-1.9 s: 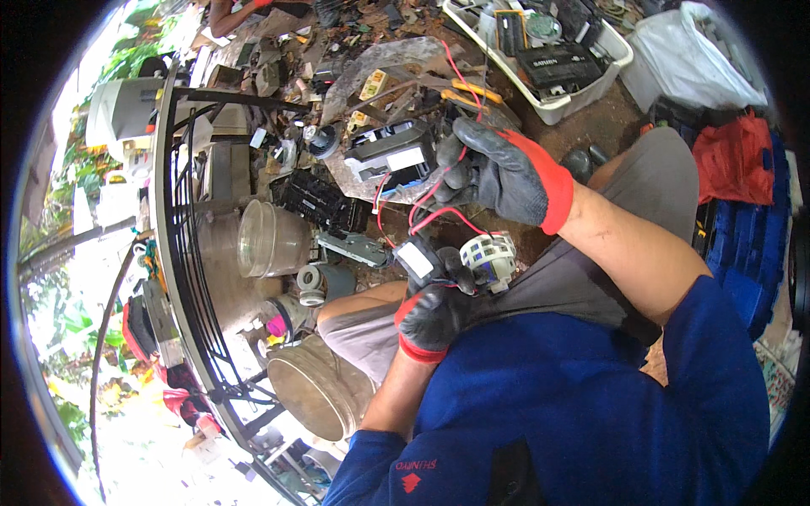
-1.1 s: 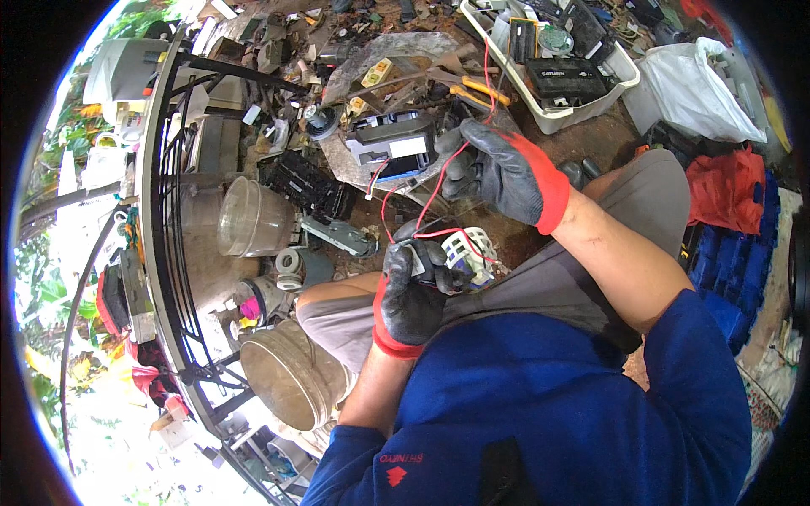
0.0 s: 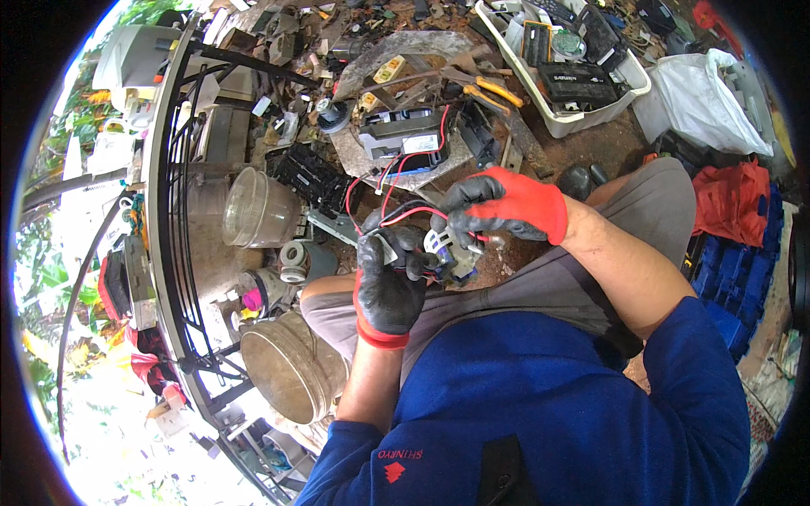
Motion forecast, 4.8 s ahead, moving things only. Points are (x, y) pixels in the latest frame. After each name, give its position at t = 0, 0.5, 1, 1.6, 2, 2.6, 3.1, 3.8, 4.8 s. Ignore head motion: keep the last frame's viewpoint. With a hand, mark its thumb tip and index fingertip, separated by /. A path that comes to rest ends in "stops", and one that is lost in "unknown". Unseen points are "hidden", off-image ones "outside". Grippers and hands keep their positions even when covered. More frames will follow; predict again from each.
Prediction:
white slotted plastic housing: (449, 243) (423, 232) (423, 220) (427, 221) (432, 230) (428, 230) (418, 221) (428, 238) (438, 265)
blue battery pack with wires and black module: (456, 257) (431, 253) (423, 243) (430, 243) (433, 250) (413, 242) (392, 230) (398, 249) (415, 263)
left hand: (360, 241)/(383, 215) (299, 254)/(313, 242) (287, 263)/(296, 232) (322, 266)/(332, 239) (368, 260)/(356, 219) (418, 279)/(339, 214) (365, 256)/(373, 223) (384, 262)/(392, 233) (416, 268)/(418, 233)
right hand: (464, 220)/(446, 220) (448, 225)/(421, 231) (440, 216)/(409, 204) (438, 210)/(415, 205) (442, 203)/(418, 216) (449, 196)/(431, 234) (434, 258)/(422, 184) (442, 278)/(416, 200) (450, 299)/(415, 232)

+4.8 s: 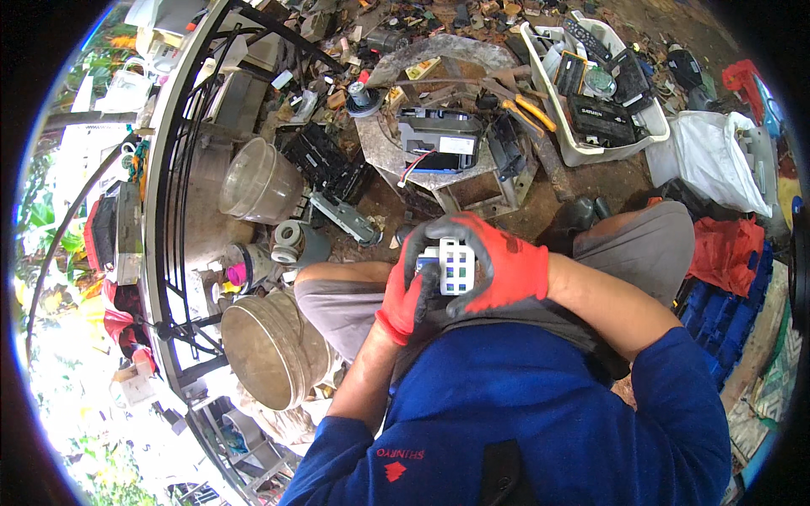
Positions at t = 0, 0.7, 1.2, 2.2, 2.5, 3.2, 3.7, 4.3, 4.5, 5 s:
white slotted plastic housing: (456, 266) (449, 269) (452, 276) (482, 225) (489, 229) (476, 227) (475, 224) (463, 231) stops
blue battery pack with wires and black module: (430, 261) (427, 265) (425, 277) (370, 269) (385, 274) (422, 253) (428, 248) (424, 249) (426, 244) (440, 228)
left hand: (432, 265)/(437, 232) (413, 254)/(426, 236) (421, 284)/(428, 257) (330, 246)/(372, 243) (332, 252)/(371, 230) (385, 243)/(407, 227) (395, 248)/(409, 222) (388, 238)/(414, 222) (396, 229)/(414, 222) (424, 205)/(447, 194)
right hand: (461, 301)/(440, 230) (452, 300)/(432, 235) (457, 322)/(437, 243) (509, 186)/(451, 187) (519, 186)/(454, 176) (470, 246)/(471, 183) (476, 241)/(483, 178) (467, 254)/(472, 191) (468, 249)/(467, 186) (465, 265)/(463, 194)

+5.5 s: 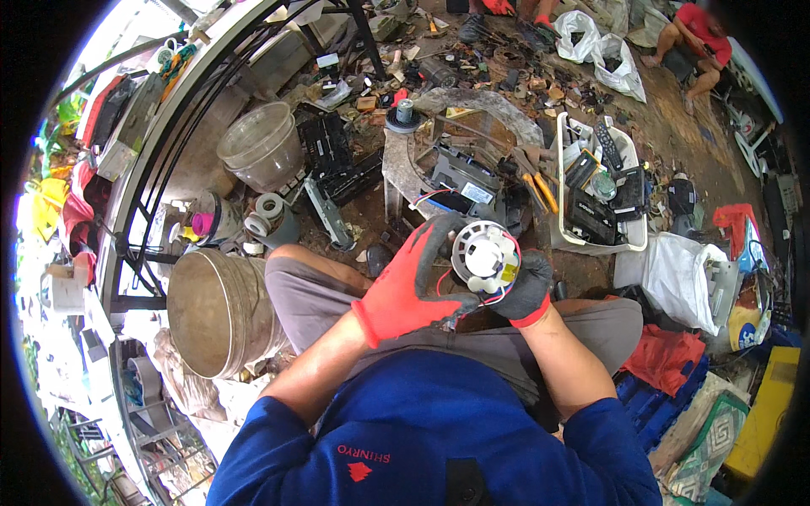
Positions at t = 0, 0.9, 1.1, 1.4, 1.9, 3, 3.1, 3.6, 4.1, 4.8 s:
white slotted plastic housing: (482, 252) (454, 263) (453, 265) (411, 231) (367, 216) (378, 232) (379, 232) (377, 226) (366, 221) (366, 227)
blue battery pack with wires and black module: (494, 271) (456, 278) (458, 280) (415, 225) (349, 201) (367, 213) (368, 214) (369, 209) (360, 204) (357, 212)
left hand: (463, 305)/(453, 216) (454, 306)/(442, 224) (454, 311)/(447, 224) (424, 253)/(397, 187) (363, 217)/(345, 184) (375, 209)/(371, 193) (373, 209)/(370, 192) (365, 204)/(366, 190) (357, 201)/(356, 184) (361, 214)/(343, 187)
right hand: (529, 254)/(477, 221) (485, 258)/(456, 234) (479, 258)/(455, 232) (491, 243)/(460, 226) (457, 305)/(425, 252) (497, 255)/(469, 249) (496, 255)/(468, 249) (489, 259)/(457, 260) (482, 269)/(450, 267) (481, 250)/(454, 244)

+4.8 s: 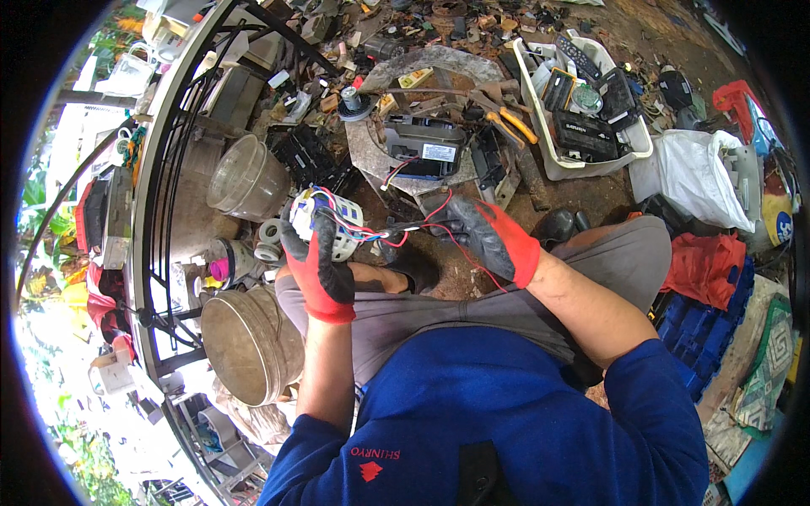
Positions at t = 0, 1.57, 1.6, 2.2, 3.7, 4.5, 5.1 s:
white slotted plastic housing: (334, 226) (341, 238) (342, 238) (356, 238) (351, 238) (348, 240) (299, 299)
blue battery pack with wires and black module: (318, 216) (327, 226) (327, 226) (342, 225) (346, 223) (333, 229) (288, 298)
left hand: (321, 217)/(302, 197) (334, 231)/(313, 210) (333, 232)/(314, 211) (352, 232)/(342, 206) (327, 218)/(340, 200) (347, 234)/(327, 211) (318, 299)/(269, 293)
right hand: (455, 209)/(429, 212) (471, 207)/(454, 194) (472, 205)/(455, 194) (448, 260)/(426, 194) (444, 257)/(418, 237) (446, 234)/(438, 245) (389, 249)/(389, 267)

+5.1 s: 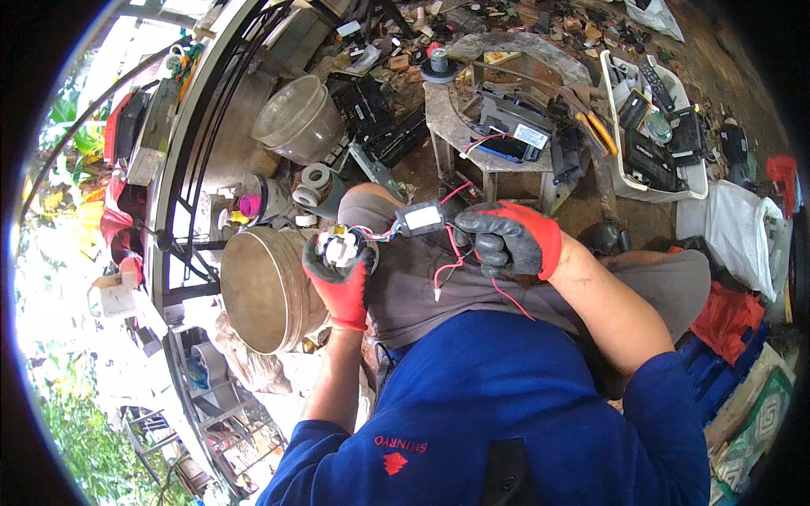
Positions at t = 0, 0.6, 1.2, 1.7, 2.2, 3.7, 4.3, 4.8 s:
white slotted plastic housing: (344, 249) (353, 260) (355, 261) (356, 260) stops
left hand: (365, 254)/(312, 237) (403, 325)/(395, 290) (460, 295)/(459, 281) (471, 286)/(463, 272) (475, 289)/(469, 268) (470, 287)/(466, 273) (475, 286)/(468, 271) (478, 288)/(471, 267)
right hand: (467, 218)/(462, 237) (472, 229)/(469, 247) (475, 231)/(476, 248) (486, 245)/(476, 259) (484, 245)/(475, 252) (485, 242)/(468, 242) (497, 237)/(469, 254) (487, 247)/(467, 244)

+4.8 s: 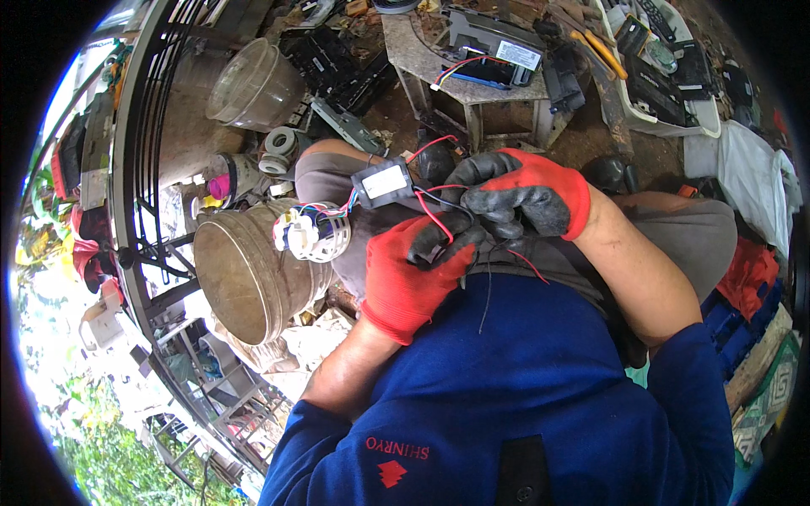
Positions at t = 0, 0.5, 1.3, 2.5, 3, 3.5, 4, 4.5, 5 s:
left hand: (471, 251)/(459, 224) (471, 251)/(457, 226) (464, 246)/(455, 223) (455, 236)/(451, 225) (442, 222)/(455, 205) (424, 194)/(476, 180) (398, 222)/(432, 229) (417, 217)/(436, 205) (432, 221)/(441, 202)
right hand: (477, 197)/(451, 195) (490, 186)/(463, 214) (496, 187)/(455, 208) (469, 200)/(437, 198) (486, 221)/(435, 184) (488, 243)/(429, 189) (498, 213)/(451, 182) (521, 157)/(490, 161) (524, 162)/(480, 148)

